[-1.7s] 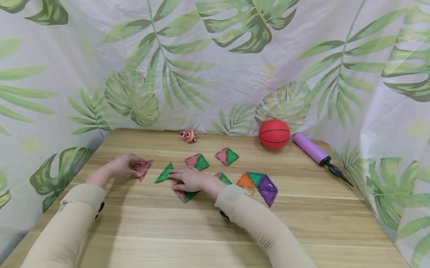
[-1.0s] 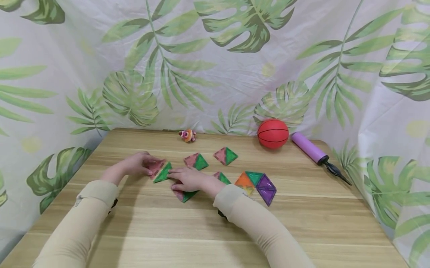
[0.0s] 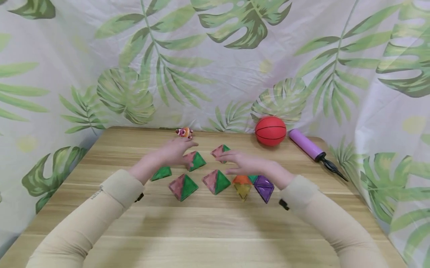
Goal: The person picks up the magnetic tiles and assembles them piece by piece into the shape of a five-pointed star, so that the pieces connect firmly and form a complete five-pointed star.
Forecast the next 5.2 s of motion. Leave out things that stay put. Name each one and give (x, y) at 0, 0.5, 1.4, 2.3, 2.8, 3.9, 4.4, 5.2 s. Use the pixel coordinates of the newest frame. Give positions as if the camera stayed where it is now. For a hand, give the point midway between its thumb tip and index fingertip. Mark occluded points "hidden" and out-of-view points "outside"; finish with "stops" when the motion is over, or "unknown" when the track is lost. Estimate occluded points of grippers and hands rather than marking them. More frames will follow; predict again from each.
left hand: (189, 154) (230, 165) (235, 177) (234, 176) (234, 175) (240, 178) (238, 180) (236, 178)
right hand: (213, 166) (250, 169) (256, 178) (256, 172) (257, 171) (258, 171) stops

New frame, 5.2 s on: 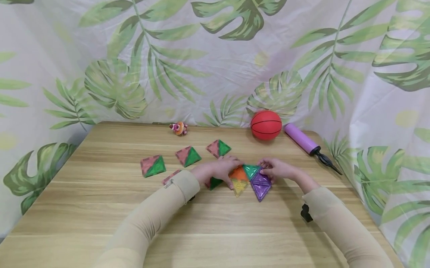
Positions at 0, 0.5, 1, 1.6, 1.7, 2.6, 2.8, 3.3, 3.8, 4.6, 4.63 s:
left hand: (232, 174) (231, 174) (229, 175) (232, 179) (232, 179) (235, 178) (234, 177) (234, 176) (231, 176) (206, 176) (206, 175)
right hand: (251, 169) (249, 169) (250, 168) (250, 168) (250, 168) (250, 167) (250, 171) (246, 176) (245, 177) (238, 179) (237, 179)

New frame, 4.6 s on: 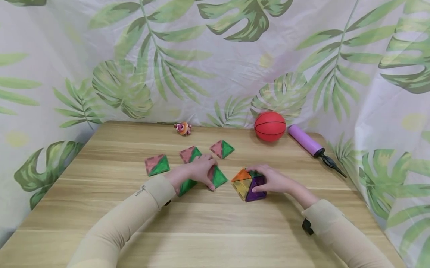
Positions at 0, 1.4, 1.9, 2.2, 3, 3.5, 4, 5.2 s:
multicolored magnetic tile base: (249, 185) (235, 196) (235, 196) (235, 196) (234, 196) (234, 196) (235, 194) (230, 192)
pink and green tile pair: (216, 177) (238, 164) (242, 171) (241, 173) (240, 174) (234, 173) (228, 174) (214, 181)
pink and green tile pair: (185, 187) (185, 187) (185, 187) (185, 187) (185, 187) (184, 182) (183, 181) (190, 154)
left hand: (209, 175) (227, 153) (231, 162) (230, 165) (193, 165) (178, 178) (176, 176) (184, 142)
right hand: (241, 179) (239, 161) (240, 168) (239, 172) (230, 176) (225, 181) (227, 181) (223, 183)

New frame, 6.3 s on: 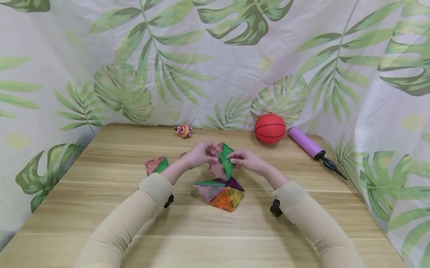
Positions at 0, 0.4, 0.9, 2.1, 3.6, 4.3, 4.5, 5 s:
pink and green tile pair: (209, 190) (209, 190) (209, 190) (211, 194) (215, 199) stops
pink and green tile pair: (222, 162) (219, 171) (217, 174) (215, 174) (205, 184) stops
pink and green tile pair: (185, 156) (185, 156) hidden (192, 159) (206, 154) (220, 160) (221, 162) (218, 167)
left hand: (210, 156) (207, 162) (203, 157) (186, 154) (201, 142) (207, 153) (207, 155) (205, 159)
right hand: (221, 159) (217, 166) (217, 165) (217, 184) (218, 154) (221, 155) (221, 158) (217, 164)

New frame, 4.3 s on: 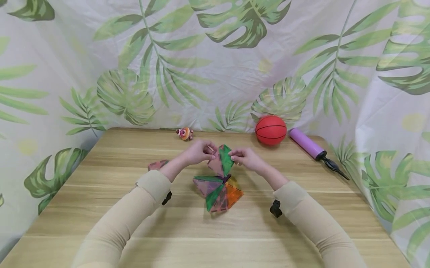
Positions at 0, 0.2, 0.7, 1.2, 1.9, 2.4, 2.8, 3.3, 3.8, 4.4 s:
multicolored magnetic tile base: (230, 193) (230, 193) (230, 193) (230, 193) (229, 194) (230, 195) (230, 194) (231, 194) (228, 189) (226, 185)
pink and green tile pair: (217, 200) (217, 200) (217, 200) (217, 200) (215, 200) (216, 201) (219, 202) (220, 203) (221, 204) (230, 203)
pink and green tile pair: (206, 185) (206, 185) (206, 185) (206, 185) (205, 186) (205, 186) (205, 188) (206, 189) (205, 191) (209, 198)
pink and green tile pair: (221, 162) (221, 164) (220, 169) (218, 170) (217, 169) (217, 169) (215, 170) (215, 171) (212, 171) (204, 179)
left hand: (208, 154) (208, 157) (207, 161) (200, 157) (157, 162) (158, 167) (158, 168) (160, 163) (163, 161) (165, 155)
right hand: (222, 157) (222, 159) (218, 166) (218, 164) (214, 185) (214, 185) (215, 184) (211, 179) (208, 181) (210, 182)

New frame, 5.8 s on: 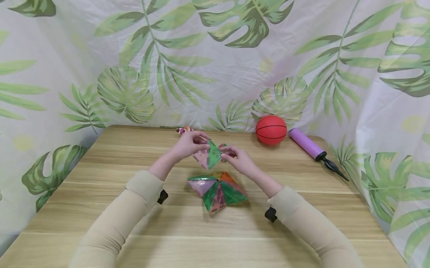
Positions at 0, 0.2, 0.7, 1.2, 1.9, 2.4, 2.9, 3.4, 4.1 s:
multicolored magnetic tile base: (226, 181) (226, 181) (226, 181) (226, 181) (225, 179) (222, 177) (219, 175) stops
pink and green tile pair: (233, 194) (233, 194) (233, 194) (233, 194) (234, 193) (234, 189) (235, 181) (235, 180) (235, 177)
pink and green tile pair: (214, 198) (214, 198) (214, 198) (214, 198) (215, 199) (217, 198) (225, 195) (225, 195) (229, 193)
pink and green tile pair: (202, 184) (202, 184) (202, 184) (202, 184) (200, 185) (200, 188) (205, 192) (205, 191) (210, 193)
pink and green tile pair: (208, 155) (211, 158) (213, 163) (212, 167) (211, 169) (206, 170) (203, 174) stops
pink and green tile pair: (224, 150) (224, 150) (224, 150) (224, 150) (224, 152) (232, 155) (243, 156) (242, 156) (240, 153)
left hand: (202, 143) (204, 146) (202, 153) (201, 158) (201, 162) (195, 163) (190, 168) (190, 172) (190, 175)
right hand: (213, 153) (215, 154) (215, 157) (213, 164) (215, 153) (225, 158) (235, 158) (233, 158) (230, 154)

